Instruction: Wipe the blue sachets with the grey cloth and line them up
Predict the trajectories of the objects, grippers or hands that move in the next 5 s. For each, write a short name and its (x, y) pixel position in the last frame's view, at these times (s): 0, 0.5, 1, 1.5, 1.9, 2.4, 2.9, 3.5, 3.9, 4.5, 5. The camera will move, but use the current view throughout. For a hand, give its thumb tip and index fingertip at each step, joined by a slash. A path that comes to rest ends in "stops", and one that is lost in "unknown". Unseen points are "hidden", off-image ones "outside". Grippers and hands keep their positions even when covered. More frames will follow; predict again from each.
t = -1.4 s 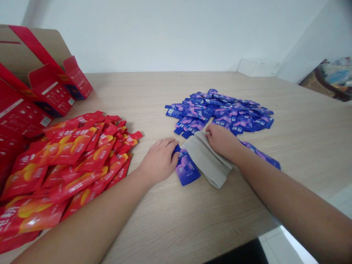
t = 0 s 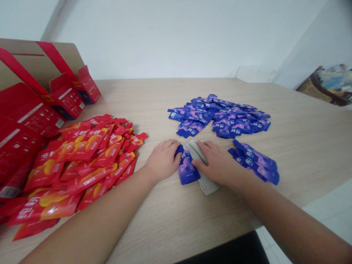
grey cloth: (204, 171) (206, 167) (199, 177) (204, 165) (196, 172) (202, 163) (198, 171) (200, 163) (202, 169) (198, 166) (204, 165)
blue sachet: (186, 166) (188, 167) (183, 159) (185, 164) stops
left hand: (181, 153)/(183, 146) (194, 190)/(191, 148) (187, 186)/(186, 140) (186, 182)/(179, 144) (185, 184)/(177, 147) (187, 185)/(177, 149) (185, 177)/(172, 147) (185, 183)/(174, 146) (184, 181)/(176, 148) stops
right hand: (194, 159)/(195, 143) (196, 153)/(186, 145) (183, 177)/(182, 179) (184, 148)/(180, 143) (190, 174)/(181, 174) (189, 149)/(184, 145) (187, 171)/(180, 166) (186, 144)/(183, 141) (184, 163)/(177, 151) (181, 159)/(179, 162) (187, 152)/(181, 149)

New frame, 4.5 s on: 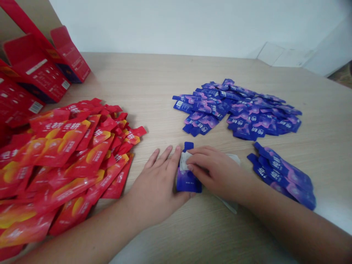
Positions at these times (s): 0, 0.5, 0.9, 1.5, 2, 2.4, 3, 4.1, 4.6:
grey cloth: (212, 180) (218, 177) (214, 186) (217, 181) (216, 182) (217, 175) (216, 176) (216, 193) (214, 192)
blue sachet: (189, 171) (189, 170) (188, 166) (190, 170) (188, 170) (190, 170) (189, 160) (186, 181) (187, 174)
left hand: (189, 191)/(183, 150) (190, 191)/(182, 150) (188, 192)/(183, 151) (189, 188)/(184, 151) (189, 189)/(184, 154) (188, 188)/(184, 153) (190, 189)/(184, 154) (193, 208)/(189, 157) (192, 198)/(182, 153)
right hand: (190, 168)/(186, 170) (196, 157)/(188, 151) (194, 189)/(188, 196) (197, 159)/(192, 155) (195, 175)/(187, 177) (196, 154)/(191, 152) (193, 169)/(185, 171) (191, 187)/(182, 189) (195, 184)/(186, 180)

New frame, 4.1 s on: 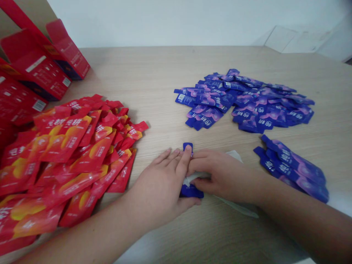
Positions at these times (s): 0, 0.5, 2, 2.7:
grey cloth: (221, 186) (220, 185) (219, 170) (213, 158)
blue sachet: (190, 175) (191, 168) (190, 166) (177, 148)
left hand: (197, 201)/(193, 151) (196, 192)/(185, 147) (195, 188)/(181, 144) (171, 162)/(179, 147)
right hand: (195, 181)/(186, 182) (199, 177)/(190, 173) (194, 147)/(189, 143) (195, 161)/(194, 135)

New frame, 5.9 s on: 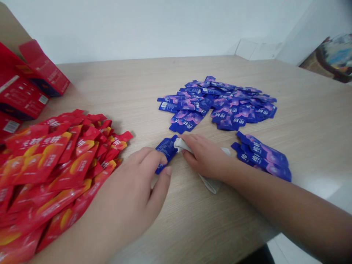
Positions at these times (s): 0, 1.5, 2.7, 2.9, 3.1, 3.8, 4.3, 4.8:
grey cloth: (205, 169) (197, 170) (196, 182) (194, 173) (194, 165) (196, 175) (197, 184) (196, 167)
blue sachet: (166, 151) (170, 166) (171, 160) (173, 161) (172, 163) (172, 162) (172, 159) (174, 163)
left hand: (165, 177)/(166, 168) (176, 182)/(167, 144) (175, 184)/(169, 146) (175, 183)/(169, 146) (175, 182)/(167, 146) (173, 183)/(169, 148) stops
right hand: (183, 151)/(177, 138) (179, 168)/(171, 158) (176, 185)/(169, 184) (176, 167)/(170, 166) (175, 156)/(171, 154) (177, 170)/(170, 167) (179, 176)/(171, 170) (177, 155)/(175, 153)

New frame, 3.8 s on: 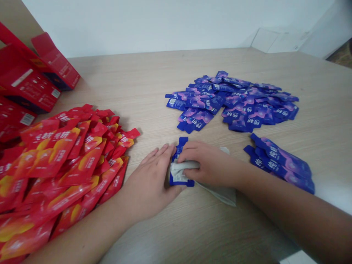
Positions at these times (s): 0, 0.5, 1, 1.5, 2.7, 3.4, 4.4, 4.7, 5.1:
grey cloth: (203, 177) (206, 187) (204, 168) (202, 190) (197, 160) (211, 161) stops
blue sachet: (181, 164) (181, 160) (183, 165) (182, 161) hidden (269, 159) (280, 162) stops
pile of blue sachets: (232, 101) (232, 101) (232, 101) (232, 101) (232, 101) (232, 101) (227, 112) (229, 117) (222, 121)
left hand: (180, 184)/(177, 147) (181, 184)/(176, 149) (181, 184)/(176, 148) (182, 187)/(178, 149) (188, 195)/(201, 169) (186, 185)/(197, 165) (183, 173)/(193, 158) (186, 174)/(193, 158) (188, 177)/(194, 159)
right hand: (185, 171)/(178, 167) (187, 179)/(180, 171) (185, 155)/(183, 153) (184, 188)/(180, 186) unknown

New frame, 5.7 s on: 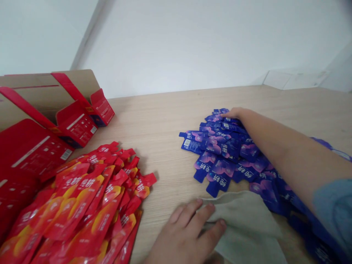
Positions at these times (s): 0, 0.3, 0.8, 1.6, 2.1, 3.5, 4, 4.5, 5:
grey cloth: (245, 226) (245, 226) (245, 226) (245, 226) (231, 235) (238, 230) outside (239, 258) outside
blue sachet: hidden hidden (199, 137) (204, 190) (181, 205) (210, 246) (205, 244) (208, 248) (207, 247)
pile of blue sachets: (242, 158) (243, 157) (265, 154) stops
left hand: (216, 255)/(224, 225) outside/(225, 224) outside/(236, 262) (201, 244)/(194, 213) (178, 215)/(177, 210) outside/(201, 204) outside/(202, 205) outside/(204, 206) outside/(203, 205)
right hand: (221, 112)/(224, 110) (221, 114)/(222, 111) (203, 140)/(192, 135) (209, 191)/(202, 191) outside/(206, 222) (217, 221)/(208, 210) outside/(197, 259) (215, 248)/(206, 247) outside/(205, 260)

